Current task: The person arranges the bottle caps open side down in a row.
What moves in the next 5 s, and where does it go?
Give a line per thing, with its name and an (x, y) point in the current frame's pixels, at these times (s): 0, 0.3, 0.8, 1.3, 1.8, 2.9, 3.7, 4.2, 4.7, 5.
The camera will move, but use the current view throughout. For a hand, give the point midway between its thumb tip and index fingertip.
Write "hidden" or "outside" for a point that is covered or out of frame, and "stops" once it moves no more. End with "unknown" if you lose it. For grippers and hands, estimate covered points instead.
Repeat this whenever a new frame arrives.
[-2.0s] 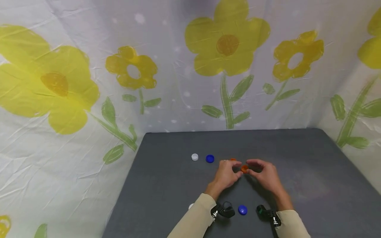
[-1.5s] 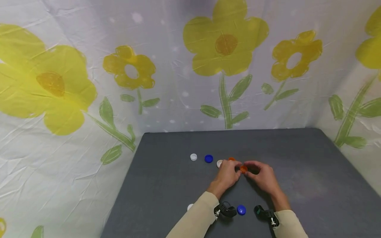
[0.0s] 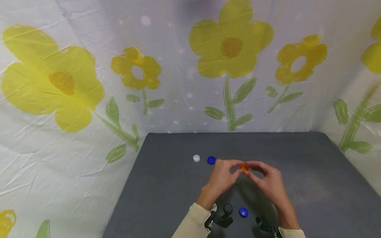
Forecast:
orange bottle cap: (245, 167) (239, 171) (230, 176) (224, 176) (220, 174) (195, 190) (194, 194) stops
left hand: (239, 166) (233, 170) (225, 175) (219, 175) (213, 171) (190, 187) (188, 185) (189, 160) (189, 153) (191, 156)
right hand: (241, 168) (236, 171) (228, 173) (223, 176) (219, 174) (192, 189) (193, 188) (198, 158) (196, 150) (195, 153)

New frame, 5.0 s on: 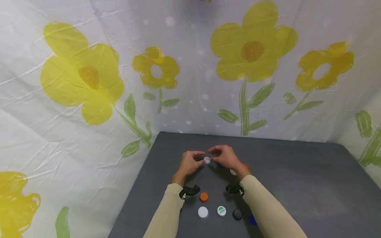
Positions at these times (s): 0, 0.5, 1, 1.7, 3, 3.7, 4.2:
small white bottle cap: (207, 160) (207, 160) (207, 159) (211, 159) (222, 181) (220, 181) (219, 183)
left hand: (202, 157) (202, 158) (202, 157) (207, 156) (215, 180) (213, 177) (212, 179)
right hand: (206, 155) (204, 159) (204, 158) (209, 158) (219, 180) (219, 179) (216, 182)

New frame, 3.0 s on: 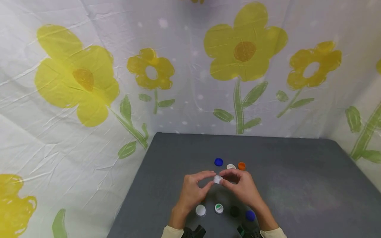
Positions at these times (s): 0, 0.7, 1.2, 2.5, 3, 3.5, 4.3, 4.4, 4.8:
small white bottle cap: (218, 179) (216, 178) (215, 180) (218, 195) stops
left hand: (212, 178) (210, 175) (208, 177) (213, 193) (210, 181) (212, 159) stops
right hand: (215, 178) (215, 176) (213, 180) (215, 195) (219, 185) (222, 162) (220, 157) (219, 157) (218, 161)

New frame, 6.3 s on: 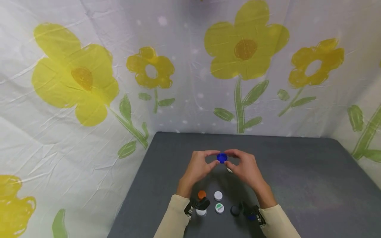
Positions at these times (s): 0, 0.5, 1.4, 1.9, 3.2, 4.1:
blue bottle cap: (222, 158) (225, 165) (226, 175) (224, 172) (234, 189) (233, 197)
left hand: (216, 156) (219, 165) (220, 173) (216, 172) (229, 187) (226, 189)
right hand: (221, 157) (224, 165) (227, 172) (224, 174) (232, 189) (232, 194)

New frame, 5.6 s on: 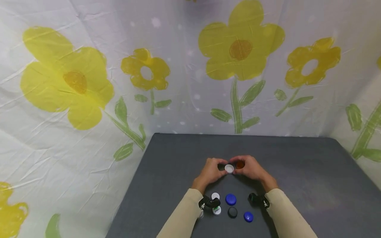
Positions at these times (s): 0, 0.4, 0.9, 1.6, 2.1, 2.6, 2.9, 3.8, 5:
wide white bottle cap: (229, 169) (230, 168) (230, 162) (236, 169) (234, 173) (231, 173) (233, 173) (247, 192) (247, 201)
left hand: (224, 167) (225, 167) (226, 161) (228, 168) (228, 172) (224, 173) (225, 172) (242, 190) (238, 176)
right hand: (228, 166) (227, 167) (228, 162) (234, 168) (234, 171) (229, 173) (231, 174) (245, 192) (247, 182)

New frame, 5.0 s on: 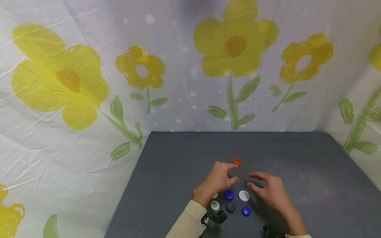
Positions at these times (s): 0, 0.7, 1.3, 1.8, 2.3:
left hand: (235, 172) (232, 155) (233, 160) stops
right hand: (244, 178) (239, 156) (236, 160) stops

